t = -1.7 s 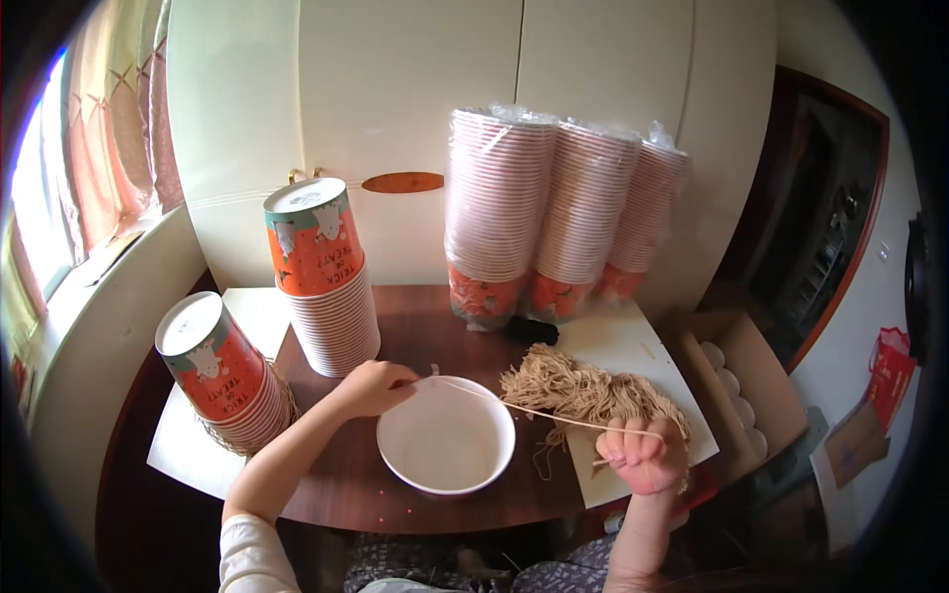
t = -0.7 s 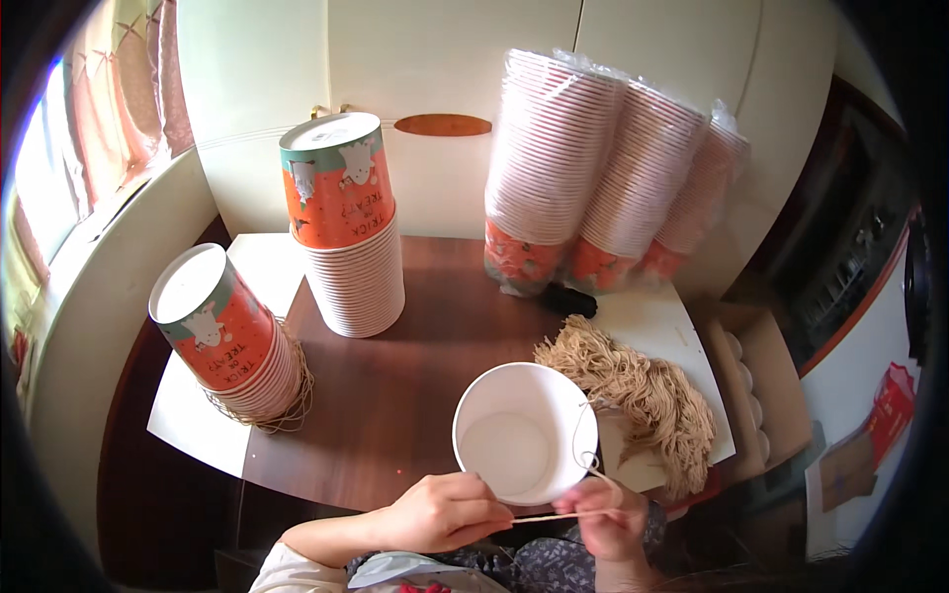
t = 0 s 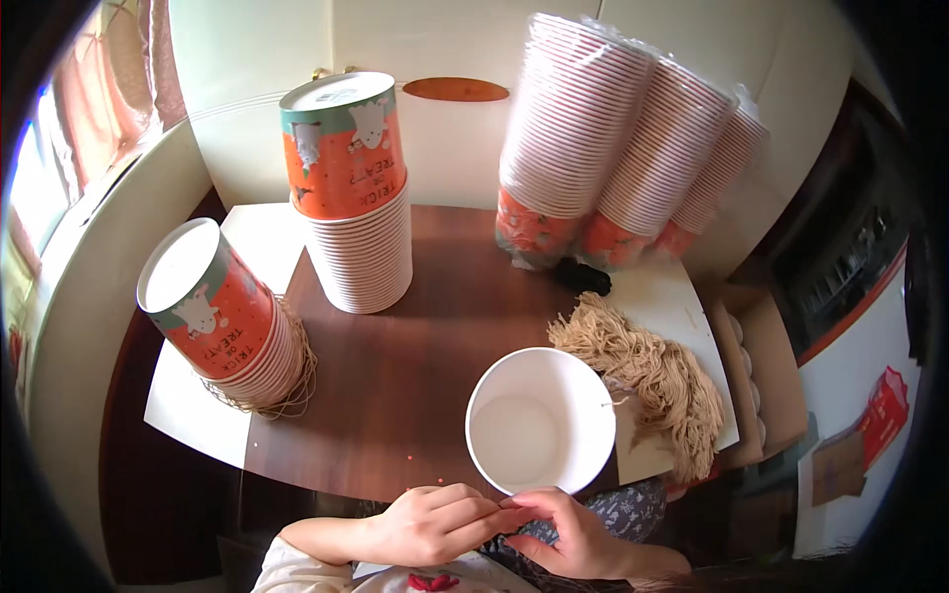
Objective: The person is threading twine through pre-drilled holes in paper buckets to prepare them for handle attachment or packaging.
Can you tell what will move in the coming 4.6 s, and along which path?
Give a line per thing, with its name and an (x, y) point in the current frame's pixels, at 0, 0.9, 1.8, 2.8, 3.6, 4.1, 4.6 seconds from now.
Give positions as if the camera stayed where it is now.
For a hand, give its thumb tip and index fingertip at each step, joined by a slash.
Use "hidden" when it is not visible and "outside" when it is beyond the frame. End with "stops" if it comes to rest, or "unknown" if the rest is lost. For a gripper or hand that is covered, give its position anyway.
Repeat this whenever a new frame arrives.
strand of tan twine: (512, 507) (484, 426) (467, 434) (461, 435) (491, 441) (479, 428) (507, 404)
left hand: (482, 527)/(510, 509) (451, 445)/(450, 431) unknown
right hand: (507, 540)/(517, 497) (478, 423)/(480, 427) (467, 422)/(466, 431) (463, 428)/(463, 437) (512, 455)/(509, 437) (487, 430)/(487, 423) (515, 426)/(516, 382)

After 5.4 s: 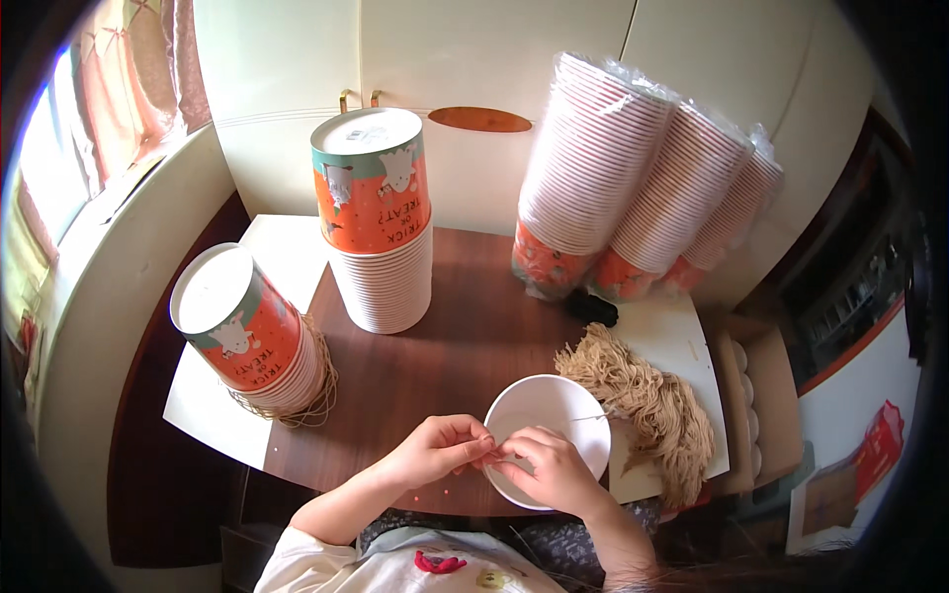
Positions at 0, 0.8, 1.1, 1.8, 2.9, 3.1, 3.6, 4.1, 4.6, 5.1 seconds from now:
strand of tan twine: (495, 451) (509, 436) (510, 433) (507, 435) (499, 446) (499, 446) (497, 447) (496, 447) (493, 446) (496, 455)
left hand: (487, 441)/(491, 447) (478, 434)/(484, 442) (479, 441)/(481, 445) (486, 452)/(481, 441) (472, 453)/(475, 444) (475, 452)/(478, 446) (476, 450)/(476, 444) (479, 456)/(475, 448) (477, 451)/(467, 445) (483, 459)/(478, 446)
right hand: (500, 466)/(504, 445) (498, 478)/(506, 472) (470, 491)/(480, 490) (489, 459)/(493, 446) (494, 452)/(497, 447) (493, 453)/(497, 447) (493, 453)/(497, 446) (492, 454)/(498, 444) (493, 453)/(500, 451) (495, 458)/(499, 458)

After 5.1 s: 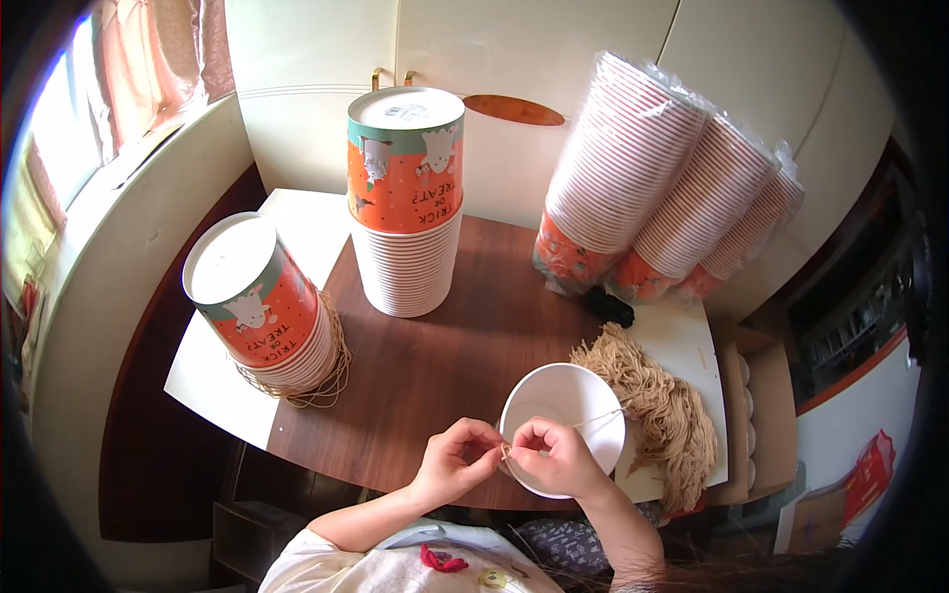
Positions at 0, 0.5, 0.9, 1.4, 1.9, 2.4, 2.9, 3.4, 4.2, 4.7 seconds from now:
strand of tan twine: (512, 448) (512, 447) (516, 447) (514, 445) (520, 439) (519, 441) (519, 440) (520, 437) (519, 428) (520, 425)
left hand: (498, 451)/(494, 437) (504, 451)/(503, 442) (503, 447)/(499, 441) (500, 445)/(501, 439) (509, 450)/(510, 447) (511, 449)/(511, 447) (510, 447)/(511, 445) (510, 445)/(513, 440) (497, 436)/(503, 436) (492, 430)/(498, 433)
right hand: (510, 451)/(514, 450) (514, 449)/(513, 449) (522, 445)/(524, 441) (514, 453)/(521, 445) (526, 443)/(530, 436) (522, 445)/(523, 438) (522, 443)/(523, 436) (526, 439)/(526, 432) (502, 453)/(500, 443) (498, 461)/(498, 452)

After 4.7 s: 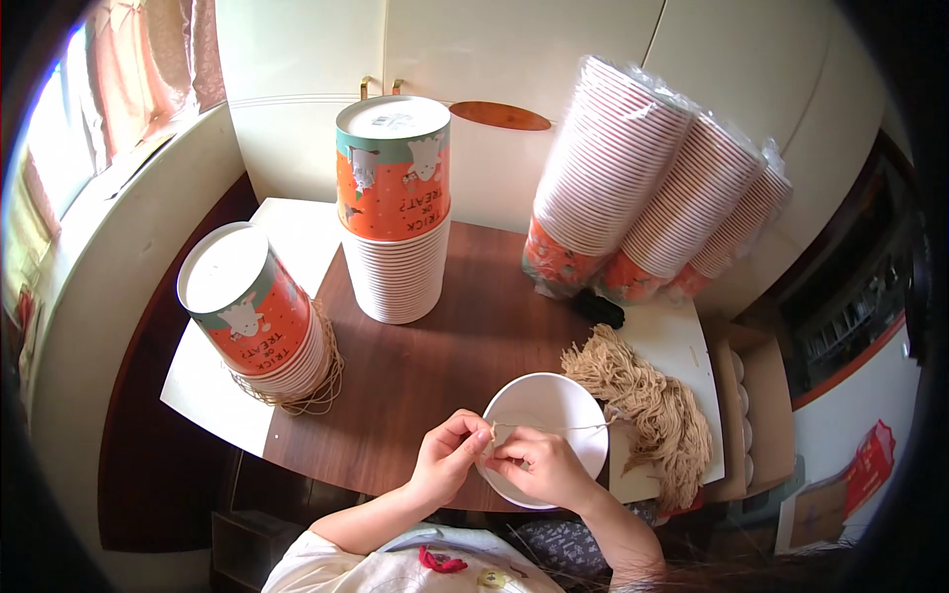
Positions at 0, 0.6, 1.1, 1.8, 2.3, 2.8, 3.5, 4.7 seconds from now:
left hand: (483, 432)/(490, 436) (490, 445)/(496, 448) (492, 448)/(499, 447) stops
right hand: (491, 464)/(490, 455) (521, 426)/(521, 421) (513, 445)/(507, 427) (516, 446)/(515, 439) (517, 444)/(511, 438) (513, 446)/(512, 435) stops

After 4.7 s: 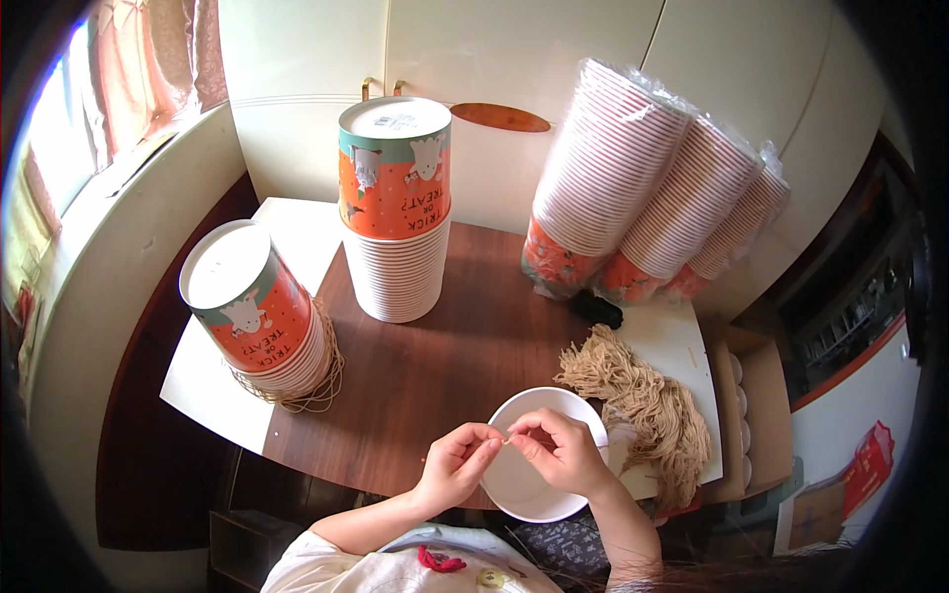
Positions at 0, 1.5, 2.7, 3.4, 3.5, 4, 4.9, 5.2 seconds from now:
right hand: (515, 440)/(518, 433) (518, 457)/(521, 456) (512, 461)/(521, 456) stops

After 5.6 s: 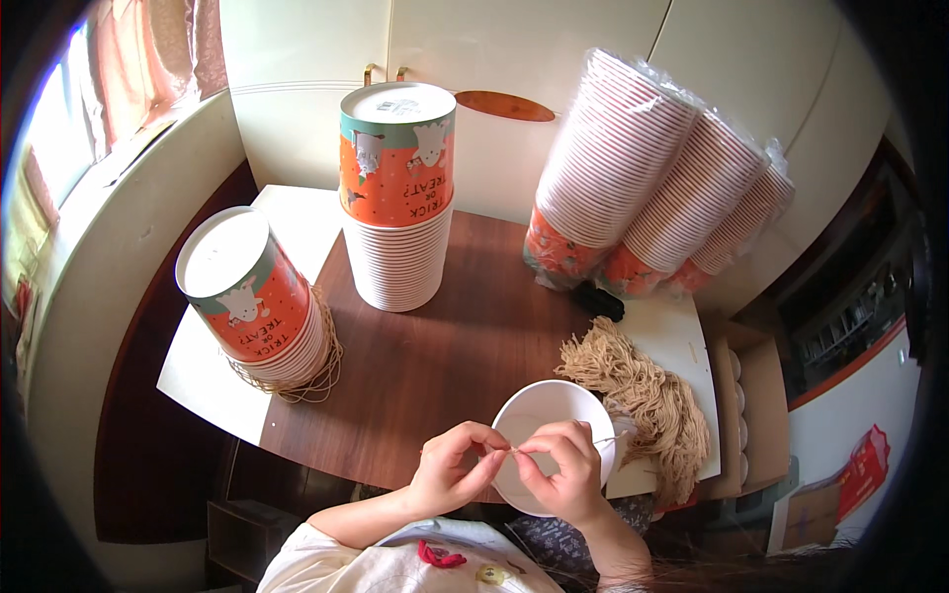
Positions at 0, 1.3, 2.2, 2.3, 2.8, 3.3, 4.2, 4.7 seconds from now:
left hand: (504, 456)/(502, 447) (498, 460)/(497, 454) (510, 461)/(508, 455) (509, 461)/(508, 455) (511, 458)/(513, 451) (513, 460)/(507, 456) (516, 460)/(523, 451) (511, 462)/(516, 456)
right hand: (518, 456)/(528, 450) (528, 455)/(534, 453) (528, 462)/(534, 451) (525, 464)/(530, 450) (528, 455)/(531, 451) (525, 457)/(528, 453) (531, 456)/(535, 454) (538, 451)/(543, 448)

